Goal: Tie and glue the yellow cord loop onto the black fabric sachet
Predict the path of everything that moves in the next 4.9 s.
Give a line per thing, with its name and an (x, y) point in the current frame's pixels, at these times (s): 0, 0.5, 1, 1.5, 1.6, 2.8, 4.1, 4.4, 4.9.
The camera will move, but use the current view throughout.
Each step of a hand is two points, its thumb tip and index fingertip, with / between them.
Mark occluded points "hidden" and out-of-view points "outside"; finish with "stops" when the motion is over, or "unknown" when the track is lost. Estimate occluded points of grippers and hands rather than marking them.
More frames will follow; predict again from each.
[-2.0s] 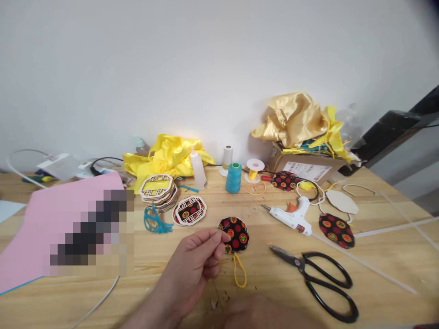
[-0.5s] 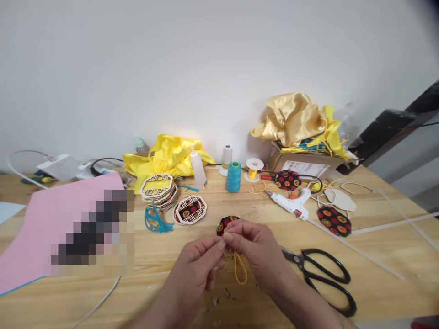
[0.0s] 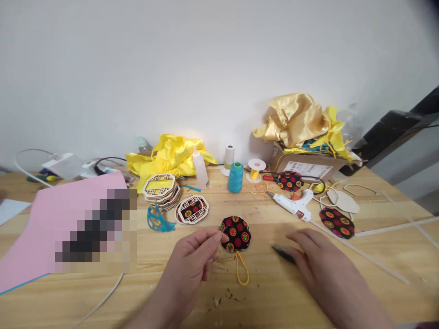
black scissors: (285, 255) (302, 263) (280, 273) (269, 270) (266, 269) (273, 279) (324, 262) stops
thin teal thread strands: (223, 233) (223, 231) (222, 231) (226, 237) (227, 238) (219, 232) (233, 241) (233, 242) (219, 228)
left hand: (224, 234)/(228, 240) (222, 232)/(227, 236) (220, 232)/(226, 234) (227, 241)/(233, 242) (228, 242)/(234, 244) (215, 231)/(222, 234) (234, 244)/(236, 264) (234, 244)/(238, 258) (209, 230)/(214, 232)
right hand: (290, 246)/(283, 241) (321, 276)/(304, 258) (268, 302)/(262, 278) unknown

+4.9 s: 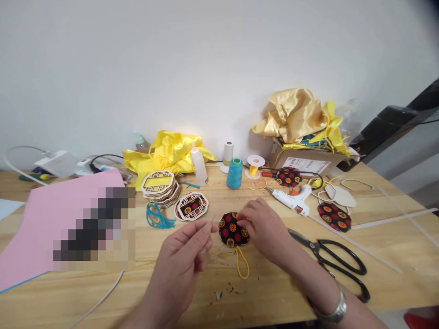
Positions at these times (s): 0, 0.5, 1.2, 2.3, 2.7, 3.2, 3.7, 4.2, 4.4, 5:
thin teal thread strands: (219, 223) (210, 218) (215, 222) (223, 229) (222, 229) (225, 230) (228, 224) (230, 230) (230, 231) (227, 230)
left hand: (211, 225)/(215, 227) (203, 221)/(207, 224) (215, 225)/(220, 231) (222, 223)/(225, 226) (218, 219)/(223, 222) (230, 228)/(231, 238) (227, 226)/(230, 234) (232, 231)/(232, 248) (234, 233)/(235, 248) (229, 230)/(226, 251)
right hand: (241, 217)/(238, 222) (230, 222)/(228, 223) (245, 122)/(250, 129) (234, 249)/(226, 245) (232, 250)/(226, 255) (227, 235)/(223, 225) (238, 220)/(234, 218) (234, 229)/(232, 235) (237, 224)/(235, 232) (228, 233)/(225, 232)

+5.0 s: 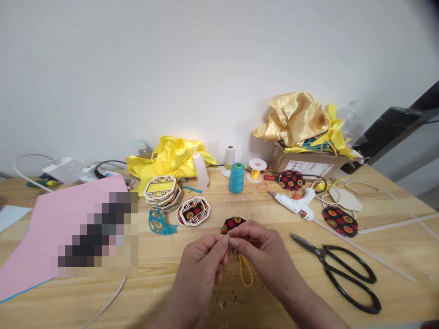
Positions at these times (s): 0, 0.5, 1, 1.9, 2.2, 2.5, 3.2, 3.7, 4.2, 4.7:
thin teal thread strands: (229, 237) (231, 238) (232, 237) (234, 235) (235, 235) (241, 238) (242, 237) (236, 259) (231, 266) (227, 275)
left hand: (231, 236)/(229, 258) (234, 239)/(235, 253) (234, 238)/(236, 259) (236, 237)/(239, 248) (235, 238)/(235, 256) (239, 243)/(243, 261) (237, 245)/(255, 268) (239, 246)/(244, 253) (231, 232)/(231, 237) (229, 231)/(230, 239)
right hand: (231, 240)/(227, 238) (234, 237)/(226, 237) (236, 236)/(229, 238) (244, 220)/(235, 228) (236, 232)/(230, 233) (241, 230)/(243, 237) (251, 224)/(250, 233) (237, 304)/(237, 320) outside outside

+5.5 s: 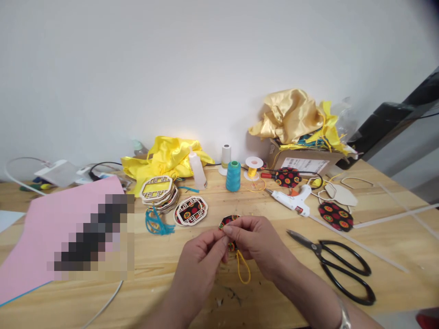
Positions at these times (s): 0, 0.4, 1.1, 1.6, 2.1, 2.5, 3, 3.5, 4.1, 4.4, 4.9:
black scissors: (327, 258) (327, 258) (327, 258) (327, 258) (327, 258) (316, 253) (318, 257) (274, 279) (263, 271) (267, 285) (336, 255)
thin teal thread strands: (226, 233) (226, 230) (219, 229) (207, 232) (213, 242) (218, 241) (227, 245) (231, 246) (231, 252) (232, 247) (200, 224)
left hand: (230, 236)/(229, 254) (229, 232)/(230, 243) (219, 231)/(221, 235) (209, 231)/(215, 238) (216, 241)/(218, 251) (214, 240)/(220, 248) (225, 244)/(229, 249) (230, 245)/(235, 248) (234, 253)/(242, 259) (232, 247)/(237, 252) (202, 219)/(228, 225)
right hand: (223, 227)/(226, 237) (224, 222)/(227, 232) (232, 167)/(236, 174) (236, 120)/(240, 123) (247, 128)/(246, 133) (333, 252)/(322, 249) (334, 268)/(321, 252) (280, 312)/(276, 305) (259, 296)/(267, 303) (274, 312)/(281, 317) (346, 265)/(341, 257)

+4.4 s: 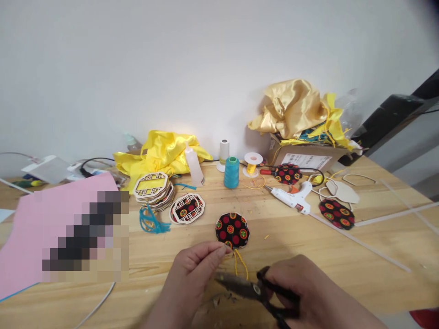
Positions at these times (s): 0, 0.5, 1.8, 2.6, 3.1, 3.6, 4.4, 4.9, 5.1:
black scissors: (265, 292) (337, 255) stops
thin teal thread strands: (228, 248) (195, 223) (223, 241) (213, 237) (205, 243) (211, 226) (216, 227) stops
left hand: (228, 247)/(234, 252) (197, 218)/(225, 224) (219, 249)/(221, 262) (212, 247)/(213, 256) (217, 249)/(220, 256) (211, 233)/(220, 239) (219, 230)/(227, 229) stops
right hand: (272, 316)/(279, 322) (346, 264)/(341, 256) (243, 230)/(239, 237) (225, 181)/(226, 189) outside unknown

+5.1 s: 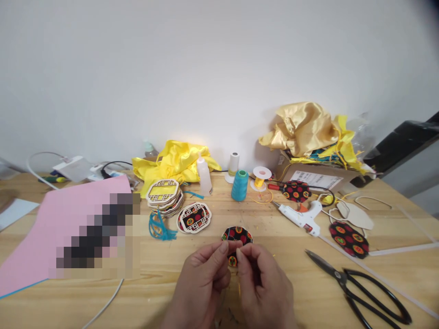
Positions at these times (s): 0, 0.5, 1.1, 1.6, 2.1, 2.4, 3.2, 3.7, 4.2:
thin teal thread strands: (227, 239) (226, 239) (226, 240) (226, 239) (227, 240) (228, 240) (236, 254) (244, 255) (260, 231)
left hand: (231, 243)/(239, 245) (228, 241)/(235, 242) (229, 245)/(237, 246) (230, 244)/(237, 245) (231, 246)/(237, 246) (233, 246)/(238, 246) (238, 257)/(245, 258) (242, 262)/(251, 261) (203, 236)/(195, 208)
right hand: (243, 255)/(236, 256) (231, 269)/(225, 277) (234, 262)/(228, 269) (232, 268)/(226, 272) (232, 269)/(225, 272) (234, 268)/(226, 271) (238, 255)/(236, 252) (249, 248)/(250, 259) (286, 230)/(287, 239)

